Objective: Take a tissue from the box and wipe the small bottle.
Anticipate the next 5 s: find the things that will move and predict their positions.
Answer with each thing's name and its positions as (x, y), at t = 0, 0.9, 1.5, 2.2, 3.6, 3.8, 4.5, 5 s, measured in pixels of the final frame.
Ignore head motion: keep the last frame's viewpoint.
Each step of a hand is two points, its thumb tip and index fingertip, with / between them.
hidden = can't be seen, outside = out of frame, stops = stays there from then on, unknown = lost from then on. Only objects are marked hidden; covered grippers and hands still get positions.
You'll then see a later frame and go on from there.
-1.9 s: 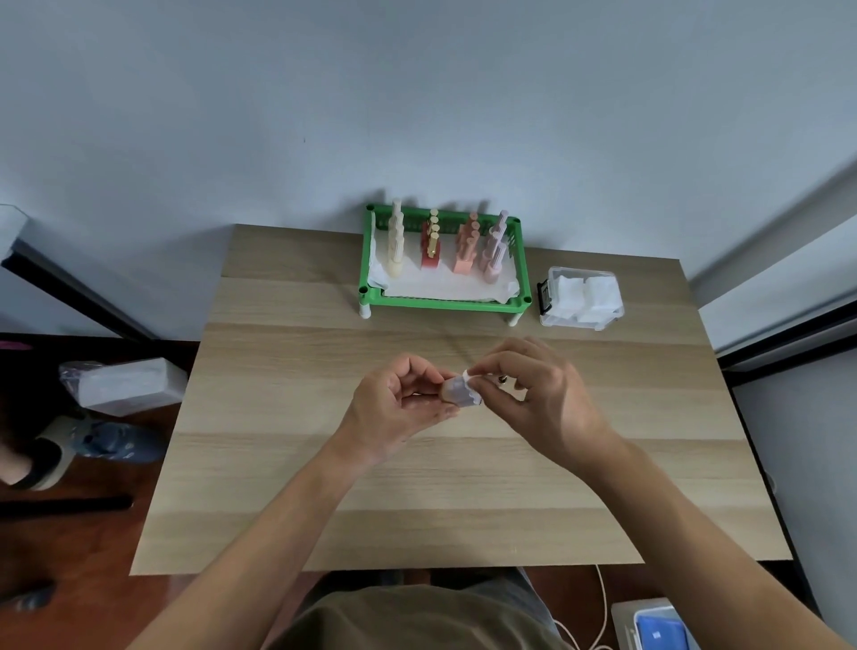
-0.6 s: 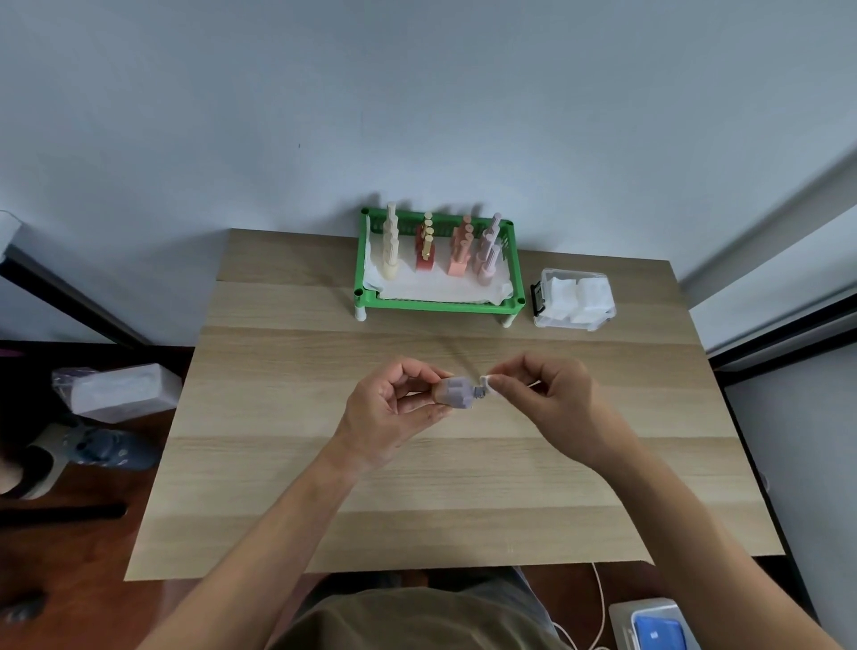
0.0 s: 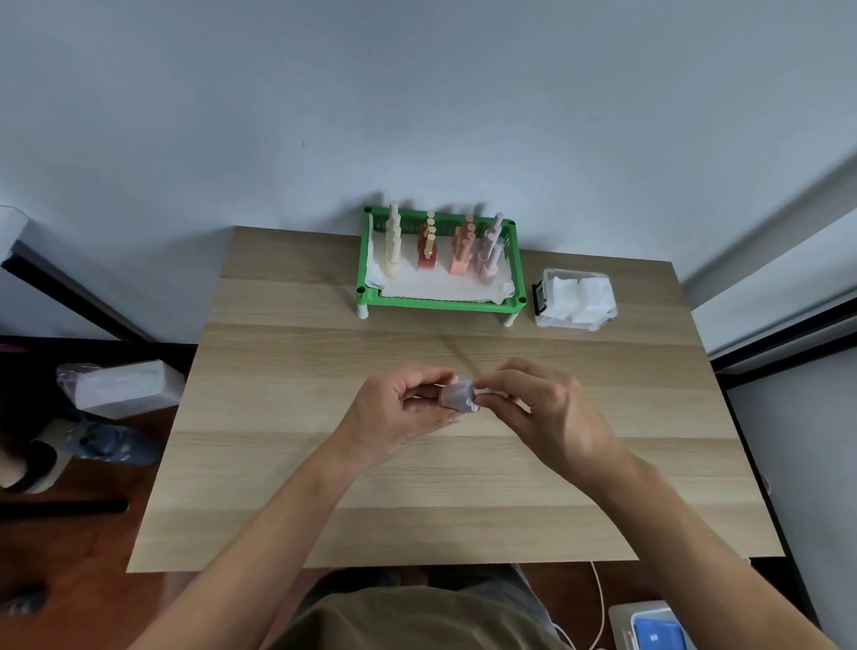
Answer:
small lavender bottle: (457, 397) (462, 402) (465, 390) (466, 403) (460, 372) (461, 371) (456, 364) (457, 377)
crumpled white tissue: (477, 393) (482, 397) (485, 385) (485, 398) (478, 364) (477, 364) (479, 367) (484, 371)
left hand: (458, 417)/(456, 373) (464, 421)/(473, 391) (460, 400)/(461, 374) (465, 419)/(474, 388) (465, 391)/(468, 358) (464, 395)/(468, 360) (457, 383)/(457, 350) (452, 389)/(462, 357)
right hand: (483, 396)/(480, 385) (484, 399)/(478, 389) (485, 384)/(489, 395) (492, 402)/(484, 391) (485, 371)/(492, 373) (489, 372)/(494, 375) (484, 363)/(479, 360) (491, 362)/(475, 366)

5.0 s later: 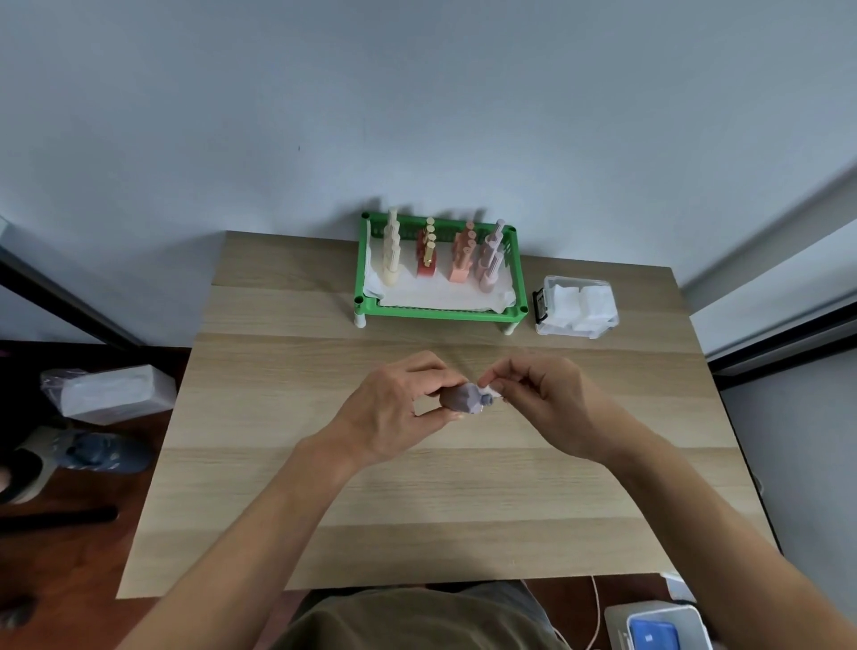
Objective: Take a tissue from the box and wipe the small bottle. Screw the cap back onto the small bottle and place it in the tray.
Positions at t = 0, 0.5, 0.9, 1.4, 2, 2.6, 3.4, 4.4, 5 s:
small lavender bottle: (462, 398) (460, 402) (464, 406) (462, 415) (462, 407) (455, 409) (444, 421) (444, 411) (441, 410)
crumpled white tissue: (490, 393) (496, 383) (486, 404) (495, 409) (505, 416) (514, 406) (539, 426) (577, 430) hidden
left hand: (456, 410)/(467, 377) (453, 416)/(461, 383) (462, 421)/(468, 391) (461, 430)/(467, 401) (464, 428)/(462, 390) (452, 436)/(452, 395) (446, 437)/(450, 412) (444, 427)/(448, 402) (437, 434)/(427, 401)
right hand: (497, 383)/(482, 388) (512, 380)/(500, 377) (494, 400)/(483, 401) (494, 433)/(481, 428) (522, 420)/(508, 408) (521, 409)/(515, 397) (542, 433)/(538, 427) (579, 435)/(582, 427) (543, 408)/(532, 400)

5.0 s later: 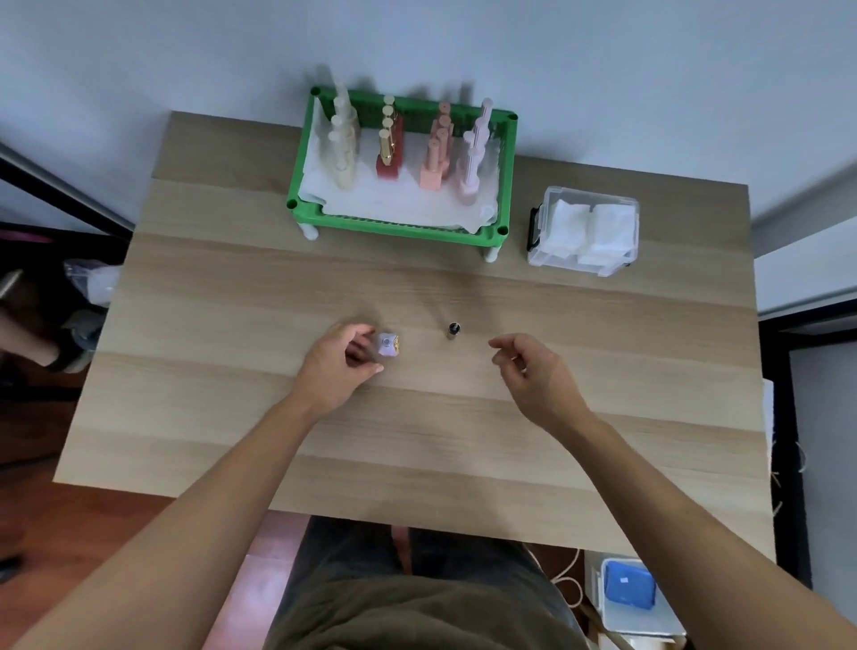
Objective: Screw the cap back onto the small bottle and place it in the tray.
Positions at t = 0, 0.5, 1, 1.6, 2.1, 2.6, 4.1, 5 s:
gold bottle cap with brush: (453, 330) (457, 331) (460, 326) (438, 327) (433, 326) (427, 326) (414, 330) (420, 326)
left hand: (378, 370)/(373, 332) (385, 370)/(381, 328) (383, 360)/(381, 340) (377, 363)/(380, 339) (378, 356)/(382, 333) (382, 356)/(385, 332) (381, 351)/(383, 327) (388, 346)/(392, 326)
right hand: (503, 357)/(493, 346) (444, 341)/(456, 323) (443, 336)/(451, 328) (436, 333)/(435, 322) (429, 331)/(428, 320) (423, 333)/(420, 321) (410, 326)/(427, 329) (411, 293)/(447, 332)

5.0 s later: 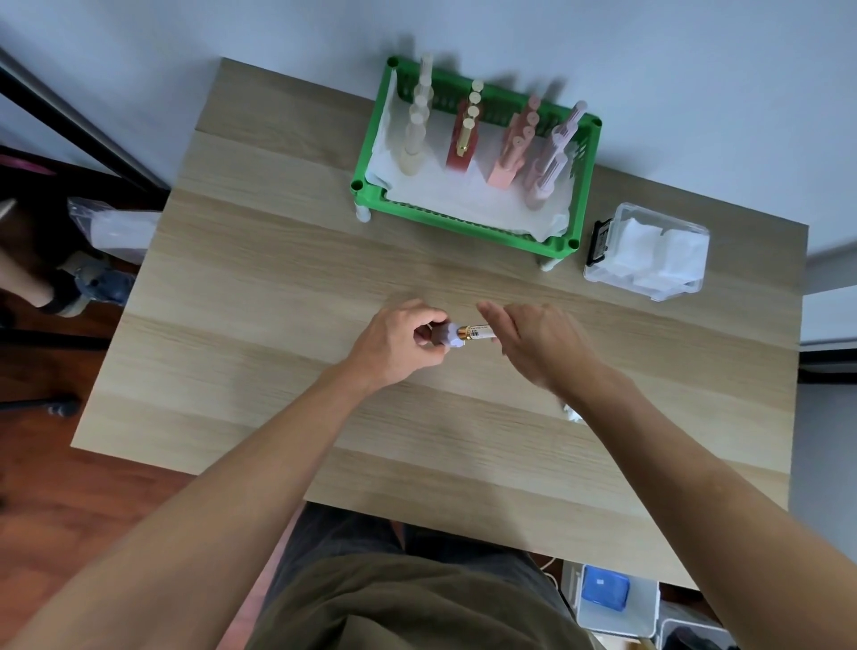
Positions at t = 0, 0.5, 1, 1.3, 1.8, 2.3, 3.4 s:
small lavender bottle: (449, 334) (450, 335) (447, 335) (444, 334) (446, 339) (458, 336) (483, 176)
gold bottle cap with brush: (477, 332) (473, 334) (473, 332) (470, 332) (466, 332) (473, 329) (504, 151)
left hand: (440, 348)/(446, 327) (440, 348)/(447, 326) (437, 350)/(445, 331) (436, 348)/(443, 327) (441, 355)/(441, 329) (401, 326)/(399, 298) (394, 326)/(384, 281)
right hand: (482, 301)/(507, 343) (485, 316)/(510, 352) (482, 339)/(487, 328) (480, 334)/(486, 325) (474, 341)/(473, 328) (472, 337)/(472, 330) (505, 157)/(507, 151)

